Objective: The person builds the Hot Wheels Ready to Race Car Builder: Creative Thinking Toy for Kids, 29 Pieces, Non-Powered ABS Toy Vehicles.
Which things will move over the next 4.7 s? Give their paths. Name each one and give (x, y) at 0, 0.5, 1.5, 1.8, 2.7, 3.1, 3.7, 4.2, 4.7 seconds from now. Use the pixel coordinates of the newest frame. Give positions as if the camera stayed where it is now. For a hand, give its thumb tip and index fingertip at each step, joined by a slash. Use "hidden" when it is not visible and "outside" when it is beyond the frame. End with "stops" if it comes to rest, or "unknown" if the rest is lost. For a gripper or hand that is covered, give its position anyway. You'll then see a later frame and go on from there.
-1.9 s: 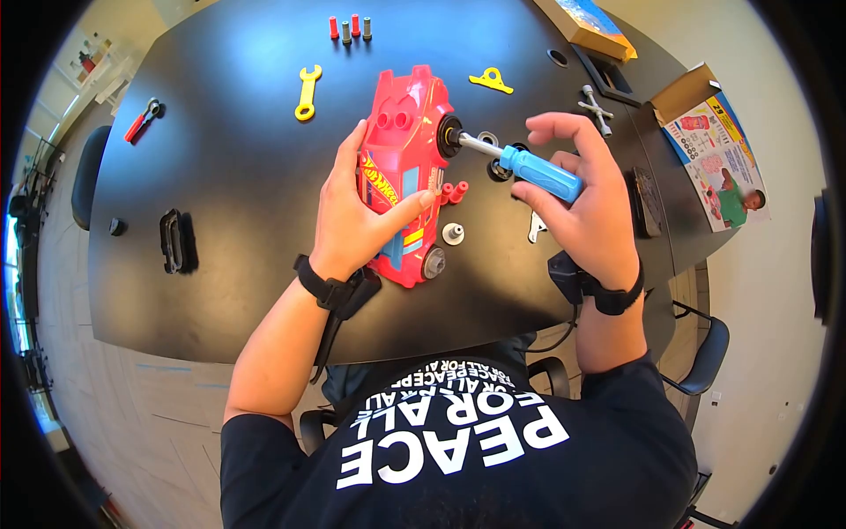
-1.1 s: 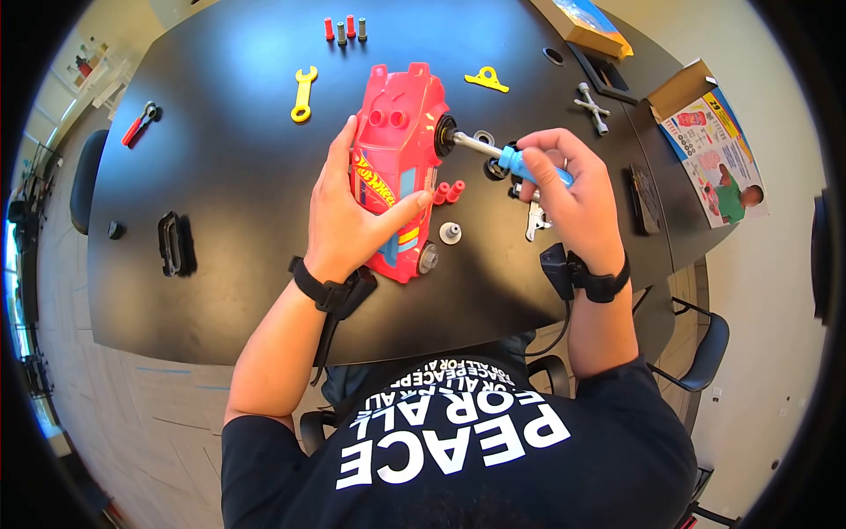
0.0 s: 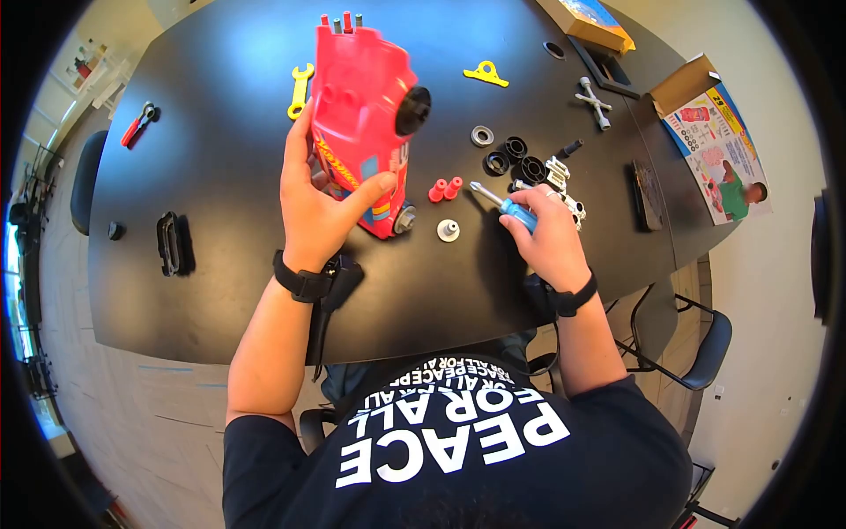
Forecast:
red and yellow toy car: (362, 132) (351, 160) (475, 252) (435, 145) (425, 121) (410, 119) (398, 118) (405, 120) (410, 123)
large black wheel: (531, 169) (531, 169) (531, 169) (515, 169) (424, 170) (395, 163) (392, 156) (398, 160) (404, 166)
black wheel rim: (496, 163) (496, 163) (496, 163) (496, 163) (496, 163) (496, 163) (498, 165) (515, 156) (436, 173)
left hand: (394, 171)/(322, 99) (353, 215)/(340, 101) (396, 294)/(421, 222) (370, 228)/(358, 149) (410, 189)/(377, 136) (393, 177)/(362, 133) (388, 171)/(361, 130) (394, 175)/(365, 133) (400, 179)/(371, 133)
right hand: (506, 216)/(515, 198) (477, 208)/(455, 190) (560, 202)/(571, 181) (522, 164)/(542, 143) (430, 201)/(435, 133) (484, 159)/(493, 116) (499, 175)/(491, 153) (515, 148)/(508, 123) (444, 161)/(441, 137)

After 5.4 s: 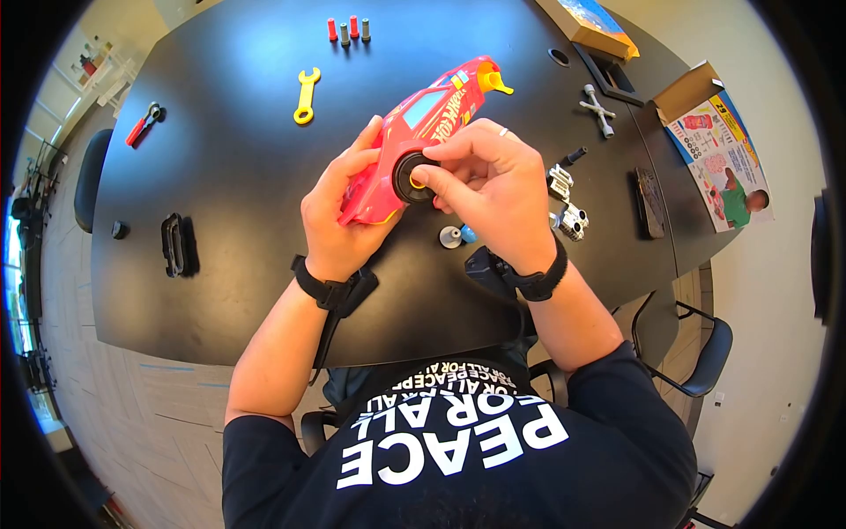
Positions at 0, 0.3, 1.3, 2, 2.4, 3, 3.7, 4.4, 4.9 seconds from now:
blue toy screwdriver: (471, 231) (471, 231) (471, 231) (471, 231) (471, 231) (532, 184) (506, 179) (496, 173) (501, 159)
large black wheel: (414, 177) (412, 173) (401, 162) (410, 172) (415, 173) (413, 170) (420, 173) (417, 168) (422, 174)
black wheel rim: (419, 177) (417, 173) (402, 162) (413, 172) (418, 173) (416, 170) (423, 173) (419, 168) (424, 174)
black toy screw: (575, 156) (575, 156) (571, 158) (461, 185) (426, 174) (421, 169) (430, 179) stops
left hand: (410, 190)/(383, 145) (404, 186)/(378, 142) (397, 178)/(369, 139) (404, 188)/(381, 143) stops
right hand: (421, 170)/(424, 148) (420, 193)/(428, 162) (582, 160)/(575, 138) (475, 168)/(437, 176) (486, 151)/(473, 140) (546, 192)/(558, 150) (523, 181)/(528, 159) (487, 194)/(502, 148) (484, 162)/(511, 138)

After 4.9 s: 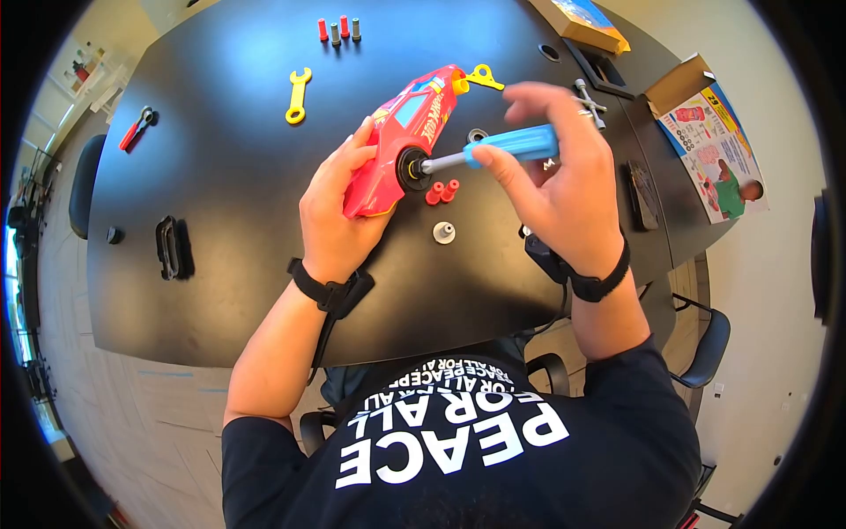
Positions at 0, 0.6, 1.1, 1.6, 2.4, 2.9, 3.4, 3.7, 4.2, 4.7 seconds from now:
red and yellow toy car: (406, 136) (402, 137) (399, 135) (405, 137) (391, 133) (404, 135) (421, 144) (449, 164) (412, 134) (400, 128)
blue toy screwdriver: (492, 151) (484, 165) (505, 162) (496, 165) (529, 175) (494, 201) stops
large black wheel: (414, 169) (409, 166) (408, 165) (413, 169) (399, 156) (389, 161) (385, 186) (407, 208) (380, 174) (381, 164)
black wheel rim: (416, 169) (412, 166) (410, 165) (416, 169) (401, 156) (389, 161) (385, 186) (407, 210) (380, 174) (382, 164)
small black wheel: (508, 148) (508, 148) (508, 148) (508, 148) (508, 148) (508, 148) (553, 130) (540, 133) (491, 86) (476, 75)
black toy screw: (420, 168) (416, 165) (414, 165) (420, 171) (405, 154) (391, 160) (385, 186) (407, 211) (381, 174) (384, 164)
left hand: (394, 180)/(373, 144) (390, 178)/(372, 143) (389, 176)/(370, 142) (393, 180)/(374, 145) (389, 173)/(364, 138) (392, 180)/(365, 140) (389, 199)/(368, 150) (406, 215)/(390, 162) (385, 186)/(361, 142) (383, 181)/(355, 137)
right hand: (476, 155)/(502, 131) (478, 173)/(501, 151) (511, 155)/(524, 150) (508, 175)/(508, 146) (536, 187)/(541, 165) (506, 181)/(520, 165) (538, 145)/(551, 104) (527, 158)/(547, 108) (497, 185)/(501, 160) (492, 151)/(474, 133)

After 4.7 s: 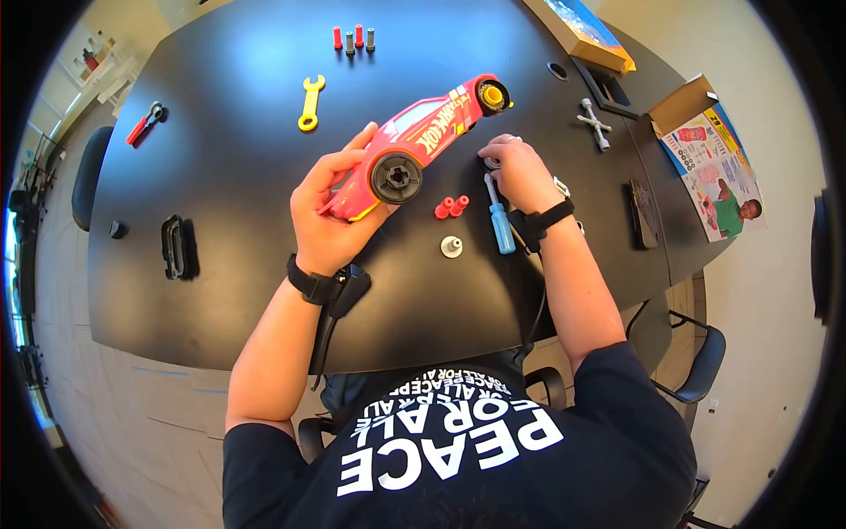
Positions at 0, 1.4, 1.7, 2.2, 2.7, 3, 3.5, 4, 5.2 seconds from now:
red and yellow toy car: (415, 143) (462, 188) (459, 185) (462, 184) (454, 170) (446, 163) (449, 170) (453, 175) (443, 166)
blue toy screwdriver: (498, 216) (498, 216) (498, 216) (498, 216) (498, 216) (498, 216) (498, 216) (498, 216) (575, 153)
large black wheel: (395, 177) (422, 234) (422, 229) (427, 230) (421, 215) (415, 207) (420, 211) (426, 218) (432, 208)
black wheel rim: (397, 177) (423, 235) (421, 230) (428, 232) (422, 217) (415, 207) (421, 211) (427, 219) (435, 210)
small black wheel: (492, 95) (548, 169) (547, 160) (544, 156) (535, 140) (526, 126) (532, 137) (537, 145) (513, 136)
gray ring rim: (492, 160) (559, 171) (557, 162) (550, 157) (539, 141) (530, 128) (535, 138) (540, 145) (516, 137)
black toy screw: (398, 177) (424, 238) (423, 232) (429, 234) (424, 218) (417, 209) (422, 213) (428, 221) (438, 212)
gray toy screw: (539, 212) (539, 212) (539, 212) (539, 212) (539, 212) (539, 212) (580, 153) (548, 147) (521, 136)
left hand: (396, 194)/(371, 150) (414, 233)/(408, 183) (415, 229)/(408, 180) (420, 227)/(411, 181) (421, 221)/(403, 172) (411, 213)/(392, 165) (419, 217)/(401, 169) (423, 224)/(410, 173) (415, 209)/(409, 168)
right hand: (499, 167)/(482, 149) (557, 161)/(559, 145) (548, 168)/(559, 143) (534, 161)/(557, 148) (546, 178)/(557, 184) (560, 183)/(566, 182) (583, 159)/(591, 138) (544, 157)/(556, 127) (580, 151)/(588, 143)

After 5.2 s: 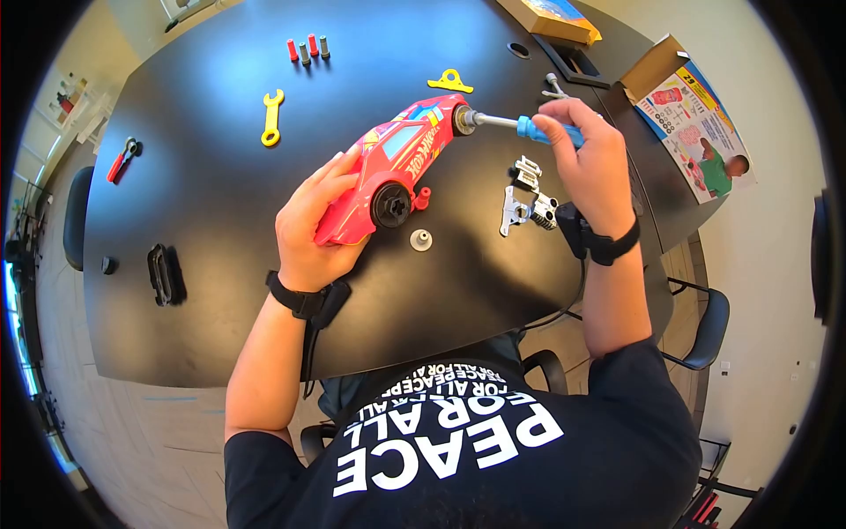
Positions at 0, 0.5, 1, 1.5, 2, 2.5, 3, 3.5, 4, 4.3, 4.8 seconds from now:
red and yellow toy car: (395, 161) (398, 166) (399, 167) (400, 168) (399, 166) (398, 164) (355, 139) (382, 155) (418, 244) (397, 277) (281, 226)
blue toy screwdriver: (529, 127) (521, 125) (522, 134) (523, 139) (523, 149) (529, 146) (472, 215) (489, 215) stops
large black wheel: (390, 205) (394, 208) (396, 209) (397, 211) (393, 207) (389, 203) (311, 149) (298, 161) (341, 295) (331, 340) (275, 322)
black wheel rim: (393, 206) (397, 209) (398, 210) (400, 212) (395, 208) (390, 204) (307, 144) hidden hidden hidden hidden
small black wheel: (461, 120) (462, 126) (463, 127) (465, 128) (466, 125) (468, 121) (401, 69) (452, 80) (445, 151) (369, 200) (184, 180)
gray ring rim: (464, 120) (465, 126) (466, 127) (467, 128) (469, 125) (472, 121) (399, 61) (449, 67) (435, 140) (357, 195) (358, 222)
black toy screw: (397, 208) (401, 210) (402, 212) (404, 213) (398, 209) (393, 206) (305, 141) hidden hidden hidden hidden
gray toy screw: (469, 119) (467, 123) (468, 127) (470, 128) (475, 131) (475, 121) (397, 58) (448, 63) (431, 137) (352, 192) (353, 220)
right hand: (536, 124)/(545, 115) (522, 123)/(537, 99) (518, 118)/(539, 116) (520, 137)/(537, 121) (515, 144)/(529, 133) (525, 147)/(526, 140) (461, 224)/(474, 209) (484, 176)/(488, 131) (506, 166)/(477, 159) (468, 193)/(452, 188) (516, 196)/(519, 176)

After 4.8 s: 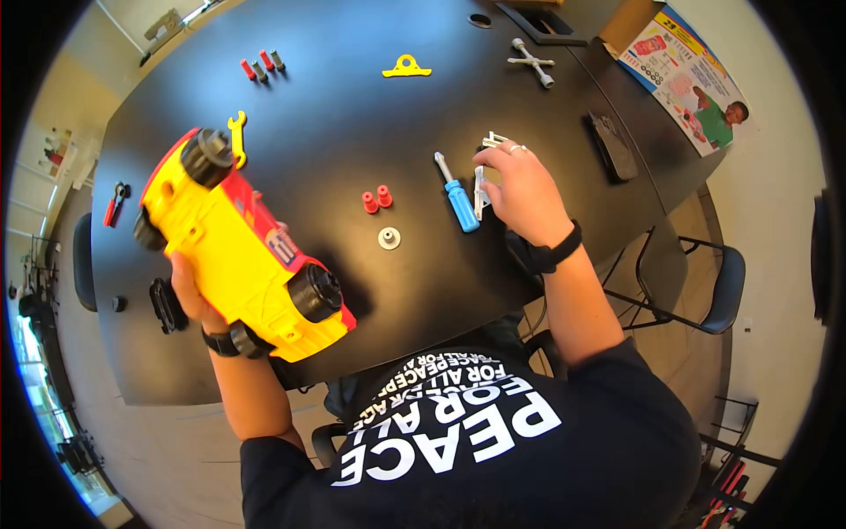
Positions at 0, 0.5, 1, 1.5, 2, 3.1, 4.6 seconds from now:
red and yellow toy car: (241, 251) (269, 291) (356, 290) (353, 321) (350, 321) (328, 319) (372, 316)
large black wheel: (249, 340) (326, 377) hidden hidden hidden (338, 391) (369, 386)
small black wheel: (149, 230) (185, 333) (321, 293) (292, 306) (295, 298) (266, 301) (317, 284)
gray ring rim: (304, 238) (306, 269) (310, 305) (278, 312) (284, 305) (254, 308) (305, 290)
gray toy screw: (299, 237) (301, 271) (305, 308) (273, 313) (279, 307) (250, 310) (301, 292)
silver bumper plate: (481, 193) (489, 194) (326, 253) (284, 283) (303, 265) (286, 257) (331, 248)
gray wide-head screw: (389, 238) (389, 238) hidden hidden hidden (417, 223) (353, 268)
left hand: (167, 250)/(217, 183) (232, 317)/(209, 266) (379, 292)/(319, 238) (346, 289)/(322, 251) (338, 286)/(322, 246) (301, 285)/(294, 254) (363, 292)/(353, 252)
right hand: (484, 176)/(483, 155) (486, 191)/(489, 156) (345, 236)/(332, 233) (348, 288)/(316, 290) (349, 261)/(316, 265) (414, 231)/(389, 215) (359, 269)/(342, 250)

